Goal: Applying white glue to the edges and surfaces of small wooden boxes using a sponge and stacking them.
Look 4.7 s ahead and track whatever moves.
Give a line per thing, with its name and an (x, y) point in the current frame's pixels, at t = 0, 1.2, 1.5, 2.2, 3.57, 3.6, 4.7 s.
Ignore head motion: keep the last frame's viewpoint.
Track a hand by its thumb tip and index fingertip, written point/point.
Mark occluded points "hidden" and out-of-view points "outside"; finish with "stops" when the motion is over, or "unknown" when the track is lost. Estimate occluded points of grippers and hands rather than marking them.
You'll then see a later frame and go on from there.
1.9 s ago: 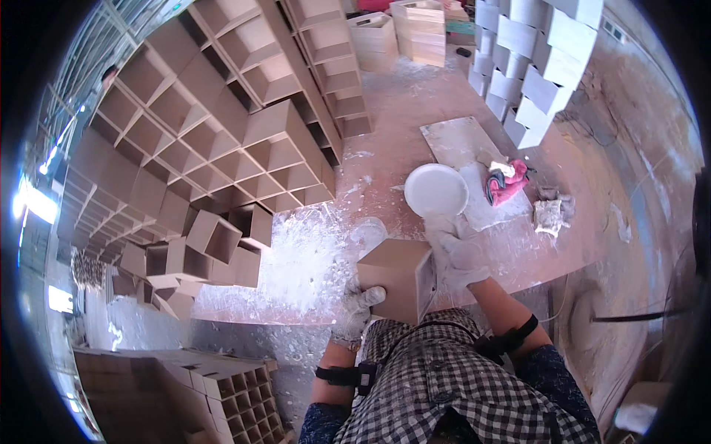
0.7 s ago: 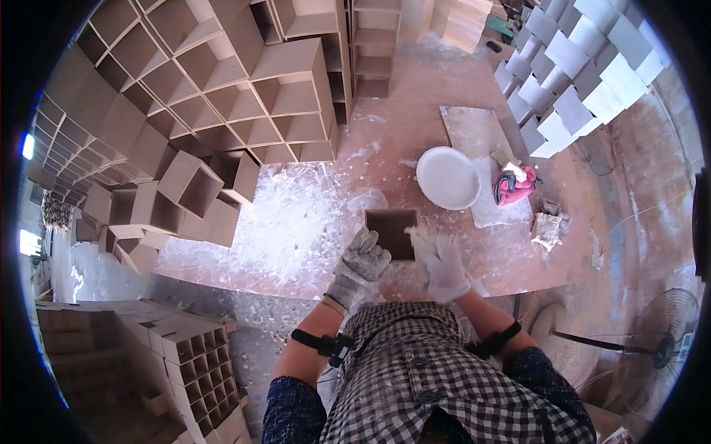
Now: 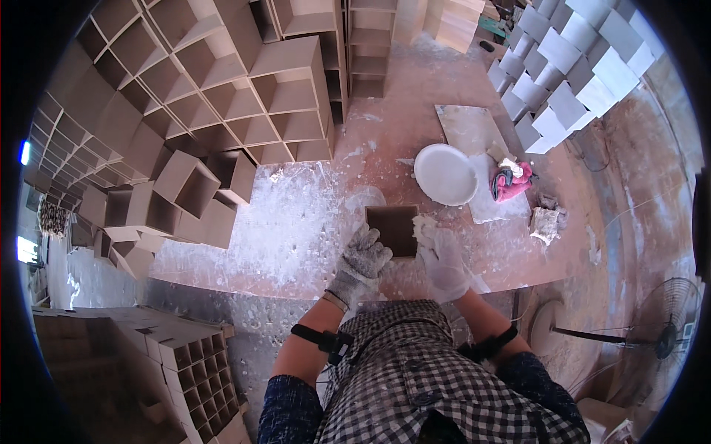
glue-soaked white sponge: (422, 228) (449, 232) (417, 208) (415, 257) (434, 222) stops
left hand: (383, 262)/(384, 255) (396, 268)/(390, 236) (379, 278)/(372, 265) (381, 276)/(373, 267) (390, 277)/(388, 258) (385, 281)/(384, 262) (373, 268)/(378, 248)
right hand: (427, 238)/(418, 226) (450, 243)/(450, 225) (414, 221)/(412, 208) (414, 277)/(413, 254) (434, 237)/(431, 224) (429, 230)/(426, 218) (426, 231)/(421, 211)

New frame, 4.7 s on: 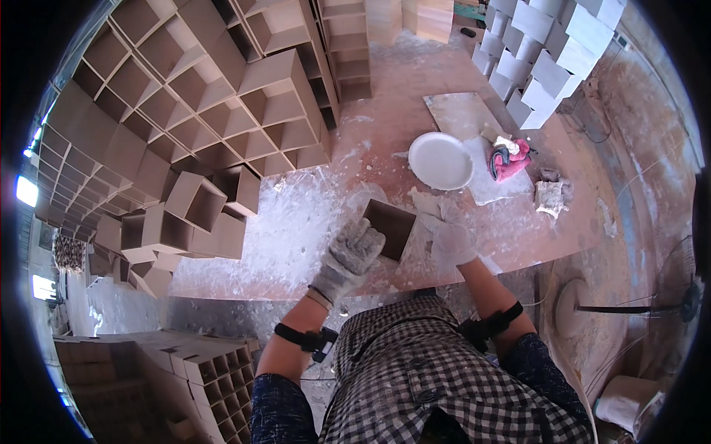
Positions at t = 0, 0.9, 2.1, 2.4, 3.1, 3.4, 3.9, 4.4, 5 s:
small open wooden box: (388, 230) (380, 233) (390, 226) (392, 224) (394, 228) (377, 228) (402, 222) (372, 220) (373, 224)
glue-soaked white sponge: (427, 205) (417, 243) (405, 206) (393, 242) (489, 266) (481, 257) (476, 204) (392, 199) (387, 198)
left hand: (377, 261)/(379, 240) (394, 269)/(378, 266) (383, 262)/(387, 248) (387, 259)/(386, 248) (410, 232)/(414, 236) (389, 238)/(392, 226) (417, 239)/(418, 209) (358, 244)/(363, 234) (360, 247)/(370, 237)
right hand: (422, 217)/(416, 199) (421, 258)/(413, 246) (413, 210)/(409, 197) (396, 257)/(389, 244) (497, 272)/(493, 253) (487, 262)/(486, 244) (475, 212)/(475, 200) (406, 217)/(396, 208) (393, 203)/(382, 192)

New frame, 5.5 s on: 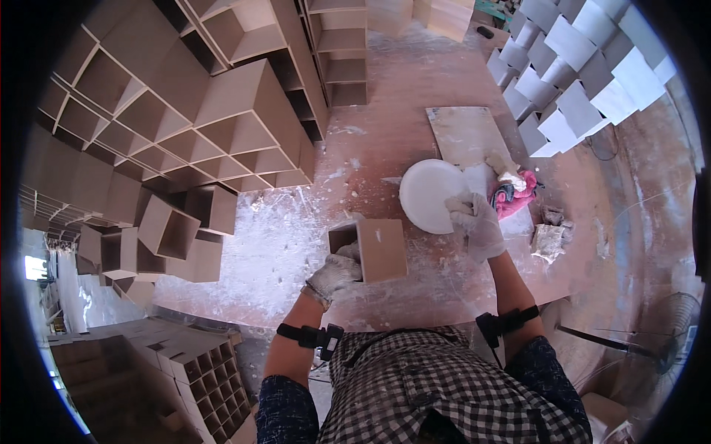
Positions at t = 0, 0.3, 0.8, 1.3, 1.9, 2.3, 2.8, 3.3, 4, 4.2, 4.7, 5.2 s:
small open wooden box: (370, 250) (393, 251) (388, 250) (392, 258) stops
glue-soaked white sponge: (459, 209) (452, 202) (460, 197) (464, 213) (418, 241) (419, 248) (405, 228) (405, 245) (412, 238) (416, 266) (425, 285) (399, 283)
left hand: (360, 269)/(369, 260) (385, 270)/(392, 259) (372, 269)/(376, 266) (379, 278)/(385, 268) (375, 287)/(381, 276) (387, 277)/(395, 266) (393, 279)/(395, 267) (382, 288)/(382, 277) (387, 280)/(392, 271) (383, 283)/(387, 269) (377, 281)/(386, 269) (389, 279)/(393, 269)
right hand: (453, 215)/(454, 201) (445, 209)/(446, 203) (453, 194)/(451, 190) (456, 218)/(456, 206) (420, 243)/(414, 237) (429, 251)/(425, 244) (410, 240)/(404, 225) (412, 257)/(401, 243) (415, 247)/(404, 240) (419, 272)/(415, 272) (431, 289)/(420, 282) (407, 278)/(399, 266)

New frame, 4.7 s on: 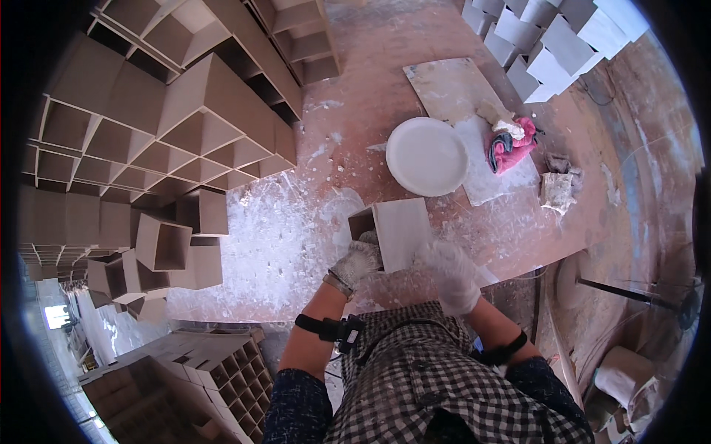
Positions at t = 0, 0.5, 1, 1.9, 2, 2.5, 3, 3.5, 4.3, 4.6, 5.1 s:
glue-soaked white sponge: (428, 255) (398, 257) (470, 213) (405, 219) (404, 234) (411, 275) (397, 244) (396, 203) (398, 228) (405, 282) (425, 266)
left hand: (380, 257)/(387, 243) (390, 253)/(393, 242) (371, 257)/(377, 245) (387, 233)/(394, 233) (387, 235)/(393, 234) (386, 232)/(391, 231) (402, 249)/(398, 231) (409, 245)/(400, 226) (412, 246)/(400, 223) (408, 244)/(397, 226) (397, 241)/(392, 233)
right hand: (434, 259)/(422, 253) (406, 251)/(395, 239) (459, 215)/(468, 200) (413, 217)/(409, 214) (411, 233)/(407, 230) (415, 263)/(410, 256) (402, 245)/(402, 242) (404, 224)/(398, 224) (413, 243)/(398, 236) (409, 275)/(401, 276) (426, 266)/(419, 264)

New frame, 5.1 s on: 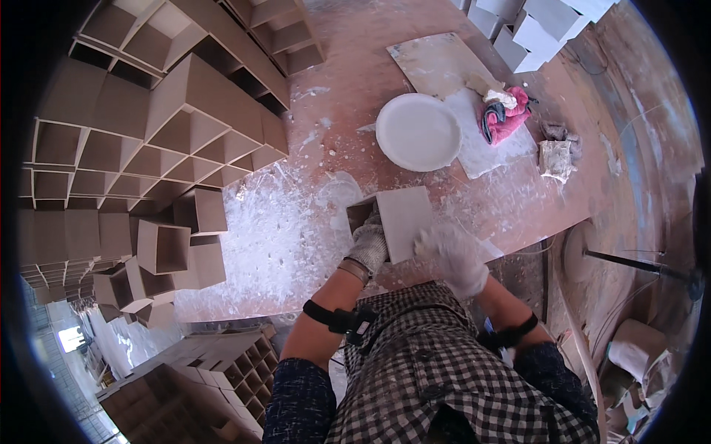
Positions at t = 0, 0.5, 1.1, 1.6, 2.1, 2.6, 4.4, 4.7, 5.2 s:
glue-soaked white sponge: (425, 244) (418, 219) (403, 196) (411, 180) (435, 151) (438, 143) (375, 180) (390, 217) (410, 196)
left hand: (395, 221)/(390, 214) (391, 226)/(385, 213) (378, 216)/(381, 205) (384, 214)/(385, 209) (378, 219)/(377, 212) (377, 219)/(381, 210) (400, 235)/(391, 207) (391, 227)/(383, 208) (384, 223)/(383, 210)
right hand: (427, 244)/(419, 242) (425, 224)/(421, 220) (405, 205)/(404, 213) (411, 190)/(408, 192) (429, 157)/(422, 152) (439, 144)/(435, 142) (385, 216)/(370, 213) (389, 218)/(375, 218) (418, 201)/(405, 198)

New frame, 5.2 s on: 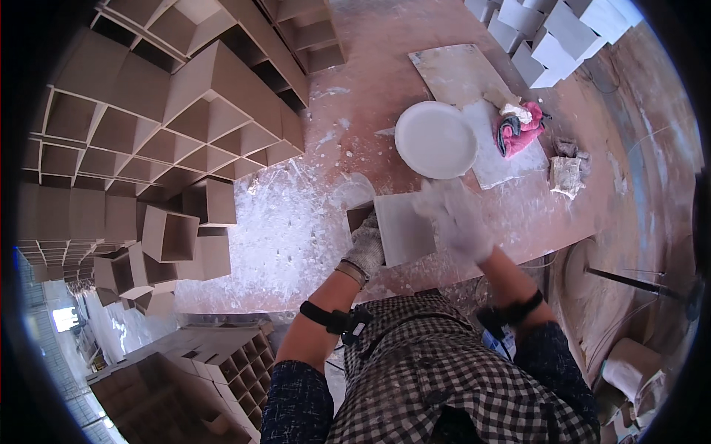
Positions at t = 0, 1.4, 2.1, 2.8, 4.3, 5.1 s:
glue-soaked white sponge: (429, 201) (413, 239) (419, 213) (411, 176) (400, 259) (422, 180)
left hand: (398, 226)/(397, 213) (391, 228)/(398, 215) (383, 211)/(386, 208) (397, 216)/(394, 201) (407, 221)/(402, 204) (391, 210)/(390, 205)
right hand: (436, 207)/(424, 203) (423, 249)/(411, 247) (421, 220)/(417, 219) (413, 192)/(406, 189) (404, 263)/(397, 260) (426, 185)/(418, 182)

